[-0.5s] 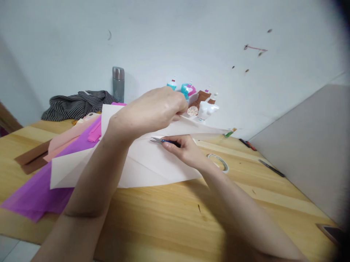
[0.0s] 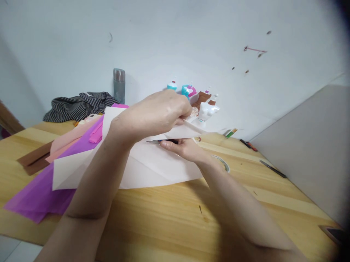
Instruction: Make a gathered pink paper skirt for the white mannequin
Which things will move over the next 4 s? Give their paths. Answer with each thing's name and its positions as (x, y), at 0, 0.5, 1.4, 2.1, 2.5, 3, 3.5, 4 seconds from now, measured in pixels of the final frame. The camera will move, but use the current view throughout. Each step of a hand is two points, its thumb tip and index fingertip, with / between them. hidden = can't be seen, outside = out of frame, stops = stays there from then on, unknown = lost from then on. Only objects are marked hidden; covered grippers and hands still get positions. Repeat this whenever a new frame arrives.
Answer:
blue thread snips: (162, 141) (162, 145) (160, 144) (161, 143) (158, 142) (196, 170) (204, 132) (167, 153)
left hand: (179, 117)/(173, 128) (180, 120)/(175, 130) (180, 119)/(175, 129) (180, 119)/(175, 130) (180, 120)/(176, 131) (173, 122)/(170, 129) (174, 126)/(170, 132) (166, 114)/(158, 121)
right hand: (160, 141)/(160, 138) (159, 145)/(158, 141) (158, 147)/(161, 153) (159, 145)/(157, 144) (155, 142)/(154, 132) (188, 172)/(182, 164) (193, 134)/(197, 139) (169, 157)/(165, 153)

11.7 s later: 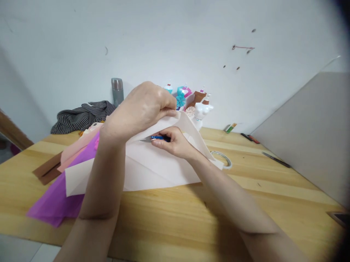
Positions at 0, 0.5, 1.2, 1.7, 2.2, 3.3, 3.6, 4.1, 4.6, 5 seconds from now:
blue thread snips: (156, 138) (155, 136) (199, 135) (201, 138) (215, 131) (284, 118) (275, 119) (272, 117) (260, 118) (266, 118)
large pale pink paper sheet: hidden hidden (162, 159) (176, 161) (162, 159) (136, 182) (131, 182) (126, 163) (125, 173) (125, 174)
short pale pink paper strip: hidden hidden (220, 125) (189, 147) (218, 150) (246, 143) (240, 144) (238, 142) (231, 144) (235, 145)
right hand: (151, 142)/(155, 145) (151, 140)/(152, 144) (197, 133)/(192, 129) (202, 137)/(197, 140) (213, 133)/(211, 137) (277, 123)/(270, 126) (272, 125)/(266, 127) (270, 124)/(262, 126) (262, 125)/(256, 127) (267, 126)/(260, 127)

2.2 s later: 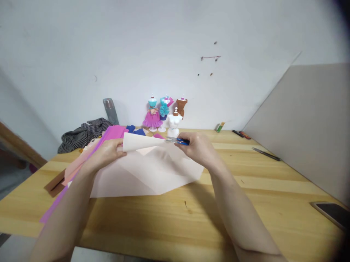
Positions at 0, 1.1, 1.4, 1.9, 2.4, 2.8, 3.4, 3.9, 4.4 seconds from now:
blue thread snips: (180, 141) (227, 127) (220, 128) (217, 127) (209, 128) stops
large pale pink paper sheet: (137, 169) (123, 189) (123, 189) (115, 173) (116, 182) (117, 182) (113, 198) (114, 197) (98, 169)
short pale pink paper strip: (183, 156) (205, 149) (200, 149) (197, 149) (192, 151) (195, 151) (194, 152) (191, 153) (195, 153)
left hand: (127, 153)/(129, 146) (111, 163)/(113, 162) (128, 159)/(128, 156) (116, 142)/(118, 144) (131, 163)/(128, 163) (125, 158)/(127, 155) (142, 174)/(140, 172) (134, 170)/(134, 172) (116, 136)/(113, 135)
right hand: (178, 143)/(178, 146) (222, 131)/(220, 133) (219, 133)/(217, 135) (216, 133)/(213, 134) (211, 134)/(207, 136) stops

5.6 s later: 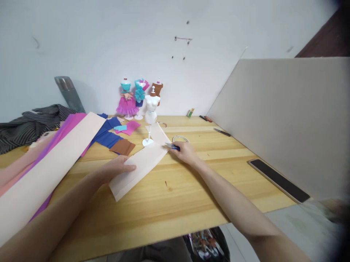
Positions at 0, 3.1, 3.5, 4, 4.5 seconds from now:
blue thread snips: (173, 146) (166, 161) stops
short pale pink paper strip: (139, 167) (133, 177) stops
white tape roll: (180, 140) (138, 130) (137, 139) (150, 125) (149, 126)
left hand: (138, 168)/(137, 171) (113, 127)/(117, 132) (131, 122)/(136, 132) (132, 121)/(133, 122) (142, 132)/(140, 138)
right hand: (169, 149)/(171, 151) (151, 131)/(151, 133) (152, 135)/(152, 137) (160, 120)/(161, 126) (162, 118)/(164, 125)

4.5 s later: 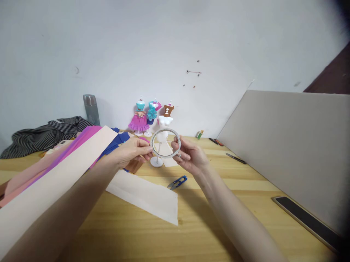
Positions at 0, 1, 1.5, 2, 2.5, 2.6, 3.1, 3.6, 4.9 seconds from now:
white tape roll: (166, 143) (179, 132) (190, 129) (175, 136) (172, 144) (171, 149) (168, 155) (163, 156) (183, 148)
left hand: (157, 148)/(153, 154) (149, 144)/(141, 148) (157, 157)/(152, 161) (160, 145)/(156, 149) (167, 152)/(165, 159) (166, 153)/(163, 160) (167, 157)/(164, 163) (163, 150)/(155, 156) (150, 137)/(146, 142)
right hand: (178, 136)/(179, 144) (193, 129)/(192, 136) (208, 127)/(203, 129) (187, 137)/(185, 134) (173, 144)/(174, 146) (172, 145)/(173, 147) (167, 147)/(169, 153) (160, 163)/(155, 163) (199, 146)/(189, 153)

